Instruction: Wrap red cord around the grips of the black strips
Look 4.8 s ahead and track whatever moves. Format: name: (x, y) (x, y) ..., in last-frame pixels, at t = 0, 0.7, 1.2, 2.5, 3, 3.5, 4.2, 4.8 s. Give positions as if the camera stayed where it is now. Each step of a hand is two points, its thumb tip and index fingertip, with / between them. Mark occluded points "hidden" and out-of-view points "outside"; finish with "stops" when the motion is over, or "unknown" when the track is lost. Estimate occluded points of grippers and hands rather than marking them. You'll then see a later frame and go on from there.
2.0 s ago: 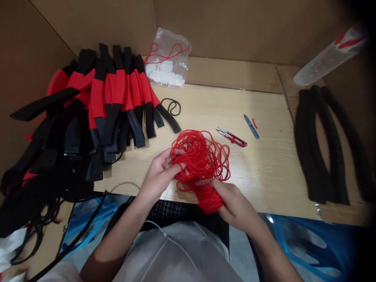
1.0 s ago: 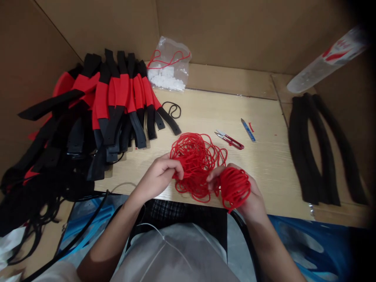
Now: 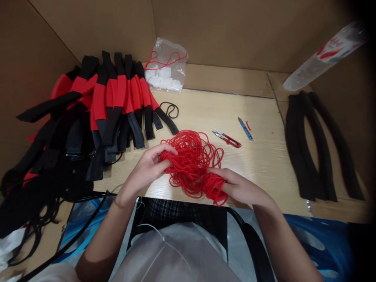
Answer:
coiled bundle of red cord: (214, 187) (194, 178) (199, 177) (239, 178) hidden hidden (202, 168) (263, 151)
tangled heap of red cord: (190, 161) (186, 153) (185, 158) (193, 172) (196, 172) (193, 164) (191, 185) (179, 160)
left hand: (172, 161)/(177, 155) (176, 169)/(184, 160) (174, 173)/(193, 166) (182, 174)/(194, 159) (183, 176)/(200, 162) (185, 180)/(204, 167) (190, 194)/(209, 217) (161, 147)/(162, 141)
right hand: (209, 182)/(203, 189) (202, 172)/(203, 183) (202, 170)/(197, 177) (224, 149)/(206, 144) unknown

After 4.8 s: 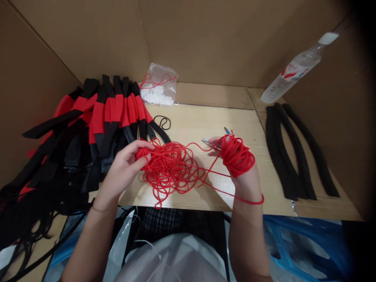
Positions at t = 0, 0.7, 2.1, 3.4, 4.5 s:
coiled bundle of red cord: (237, 156) (256, 157) (258, 163) (251, 157) (178, 188)
tangled heap of red cord: (169, 168) (174, 169) (178, 174) (182, 178) (187, 166)
left hand: (153, 156)/(154, 151) (160, 158)/(160, 151) (169, 159)/(170, 151) (172, 169)/(174, 154) (176, 175)/(179, 153)
right hand: (223, 143)/(215, 143) (246, 137)/(242, 154) (227, 139)/(237, 158) (221, 132)/(232, 149) (176, 182)/(172, 181)

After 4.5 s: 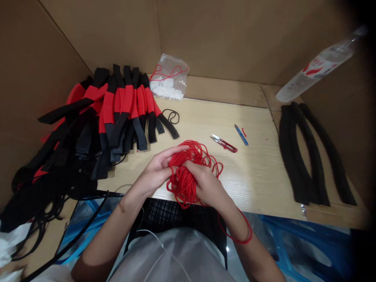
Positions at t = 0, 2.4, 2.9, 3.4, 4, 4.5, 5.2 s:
coiled bundle of red cord: (186, 183) hidden hidden (195, 168) (191, 165) (188, 170) (155, 142)
tangled heap of red cord: (196, 161) (205, 156) (205, 156) (211, 163) (211, 169) (207, 170) (202, 161)
left hand: (185, 169)/(189, 147) (207, 191)/(216, 186) (212, 196)/(227, 188) (196, 177)/(198, 166) (192, 169)/(190, 173) (182, 169)/(190, 161) (157, 142)/(157, 140)

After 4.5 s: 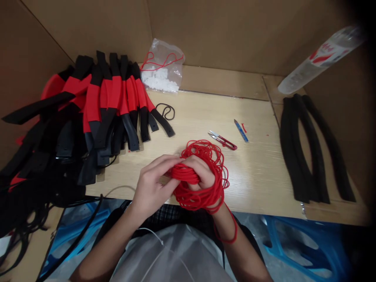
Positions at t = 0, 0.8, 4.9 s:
coiled bundle of red cord: (184, 173) (145, 143) hidden
tangled heap of red cord: (204, 176) (199, 169) (250, 184)
left hand: (177, 172)/(185, 163) (148, 143)/(147, 141) unknown
right hand: (177, 171)/(169, 168) (190, 170)/(188, 143) unknown

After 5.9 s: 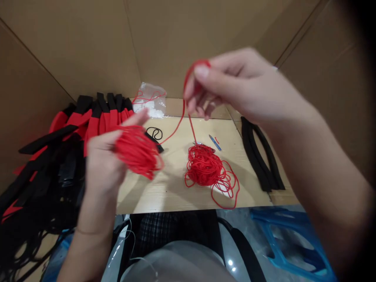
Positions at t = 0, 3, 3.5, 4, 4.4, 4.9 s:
coiled bundle of red cord: (137, 150) (86, 160) (154, 183) (144, 183) (141, 183) (95, 176)
tangled heap of red cord: (206, 167) (171, 174) (171, 177) (171, 179) (171, 179) (183, 166)
left hand: (162, 142)/(164, 135) (91, 145)/(94, 148) (159, 179)/(165, 175) (148, 177)/(153, 178) (144, 173)/(148, 175) (101, 163)/(103, 163)
right hand: (190, 68)/(188, 109) (167, 168)/(166, 164) (164, 169)/(166, 166) (164, 169)/(164, 168) (171, 170)/(163, 168) (184, 177)/(181, 155)

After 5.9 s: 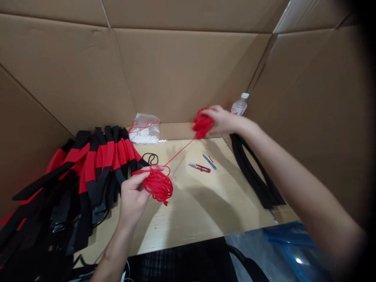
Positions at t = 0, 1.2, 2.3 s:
coiled bundle of red cord: (157, 185) (170, 174) (187, 92)
left hand: (157, 180)/(163, 172) (163, 189)/(158, 169) (166, 198)/(158, 178)
right hand: (209, 135)/(200, 113) (169, 174)/(163, 177) (186, 97)/(190, 97)

